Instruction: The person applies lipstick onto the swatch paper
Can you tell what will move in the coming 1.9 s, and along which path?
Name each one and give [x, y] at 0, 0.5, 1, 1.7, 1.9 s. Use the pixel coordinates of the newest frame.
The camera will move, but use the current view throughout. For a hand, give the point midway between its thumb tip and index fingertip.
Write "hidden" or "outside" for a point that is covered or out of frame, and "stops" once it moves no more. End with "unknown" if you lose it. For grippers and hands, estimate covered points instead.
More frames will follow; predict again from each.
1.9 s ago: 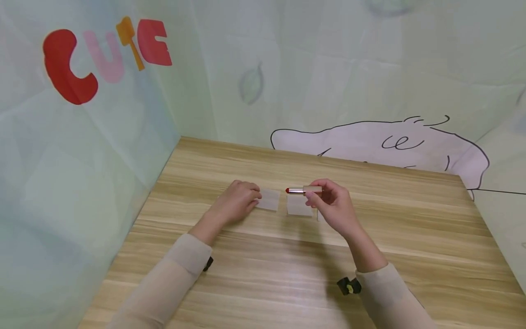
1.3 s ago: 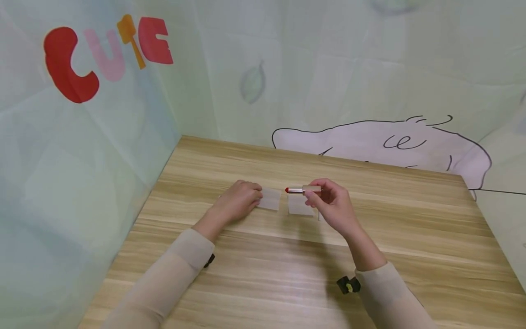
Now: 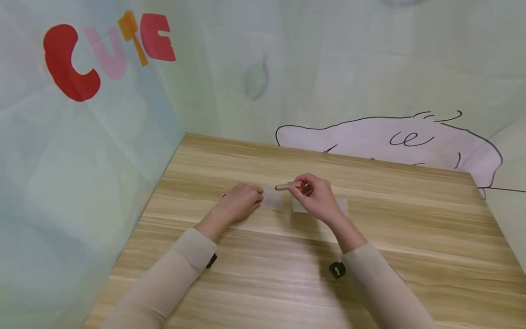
red lipstick in rose-gold tube: [289, 186] [284, 186] [280, 187] stops
right hand: [281, 187] [273, 187] [269, 189] stops

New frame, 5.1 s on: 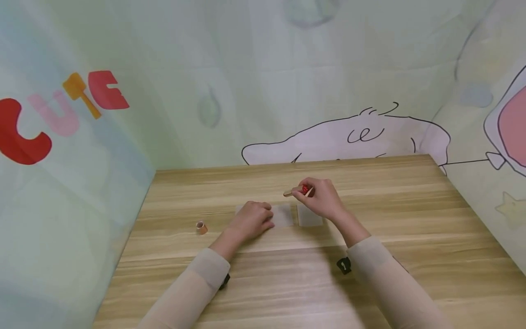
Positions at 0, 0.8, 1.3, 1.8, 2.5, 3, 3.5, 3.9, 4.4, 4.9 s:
red lipstick in rose-gold tube: [298, 190] [290, 200] [287, 201] [286, 202] [287, 210] [296, 200] [308, 192] [318, 193] [321, 196] [319, 200]
left hand: [263, 222] [262, 221] [262, 221] [262, 221] [262, 221] [262, 221] [274, 214] [286, 214] [292, 217] [290, 220]
right hand: [285, 192] [276, 202] [274, 204] [275, 205] [275, 214] [282, 203] [295, 195] [303, 195] [306, 198] [305, 202]

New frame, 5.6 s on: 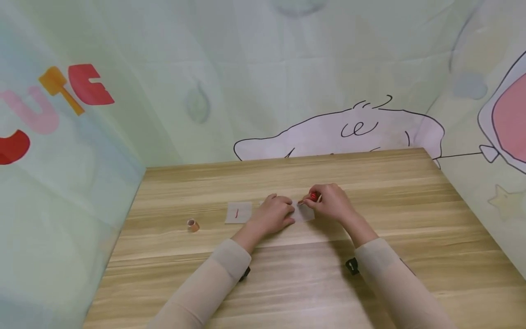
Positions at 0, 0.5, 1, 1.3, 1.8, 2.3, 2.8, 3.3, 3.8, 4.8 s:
red lipstick in rose-gold tube: [310, 197] [310, 204] [315, 199] [319, 193] [312, 184] [300, 182] [288, 184] [275, 186] [266, 190] [265, 194]
left hand: [284, 216] [284, 216] [284, 216] [284, 214] [272, 198] [269, 193] [260, 192] [254, 192] stops
right hand: [297, 201] [298, 206] [301, 202] [305, 195] [303, 184] [291, 184] [278, 184] [266, 189] [259, 194] [260, 197]

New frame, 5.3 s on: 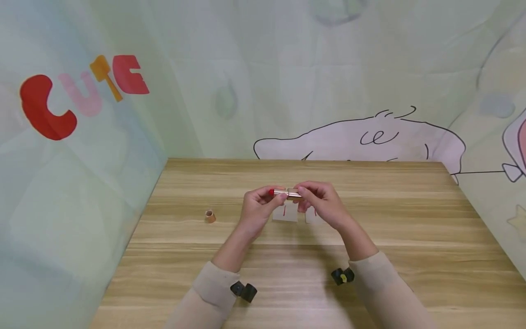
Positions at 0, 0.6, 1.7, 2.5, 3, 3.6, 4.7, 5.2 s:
red lipstick in rose-gold tube: [288, 193] [285, 192] [288, 192] [295, 192] [298, 192] [299, 192] [303, 190] [304, 188]
rose-gold lipstick cap: [210, 216] [210, 216] [210, 216] [210, 216] [210, 217] [210, 219] [216, 206] [242, 198]
left hand: [275, 192] [275, 192] [276, 192] [257, 194] [220, 203] [202, 215] [214, 208] [239, 202]
right hand: [284, 191] [285, 189] [284, 190] [292, 191] [294, 191] [297, 192] [300, 189] [301, 187]

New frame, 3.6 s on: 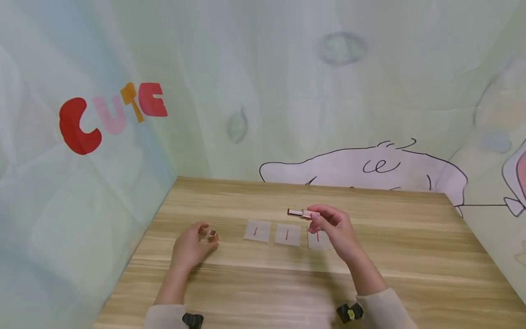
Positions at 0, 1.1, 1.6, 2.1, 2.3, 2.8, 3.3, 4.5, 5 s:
rose-gold lipstick cap: [213, 236] [220, 223] [246, 216] [262, 218] [265, 217] [267, 215] [269, 214] [286, 215] [299, 214]
left hand: [205, 232] [218, 225] [242, 220] [256, 220] [258, 218] [262, 216] [265, 215] [278, 215] [295, 216]
right hand: [300, 212] [303, 209] [304, 208] [302, 208] [301, 209] [295, 210] [292, 211] [286, 221] [290, 225]

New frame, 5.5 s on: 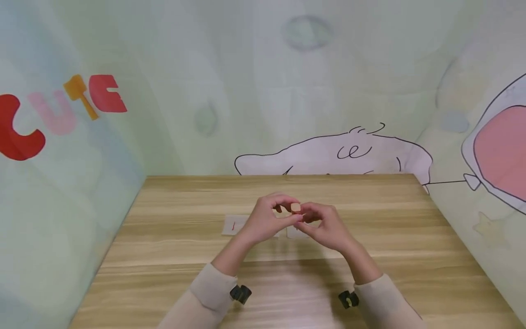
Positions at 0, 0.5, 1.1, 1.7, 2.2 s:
red lipstick in rose-gold tube: [298, 214] [308, 213] [316, 216] [323, 220] [327, 223]
rose-gold lipstick cap: [296, 208] [306, 209] [314, 212] [322, 215] [326, 219]
left hand: [291, 211] [302, 211] [309, 213] [316, 216] [320, 219]
right hand: [283, 218] [294, 218] [302, 220] [307, 220] [312, 224]

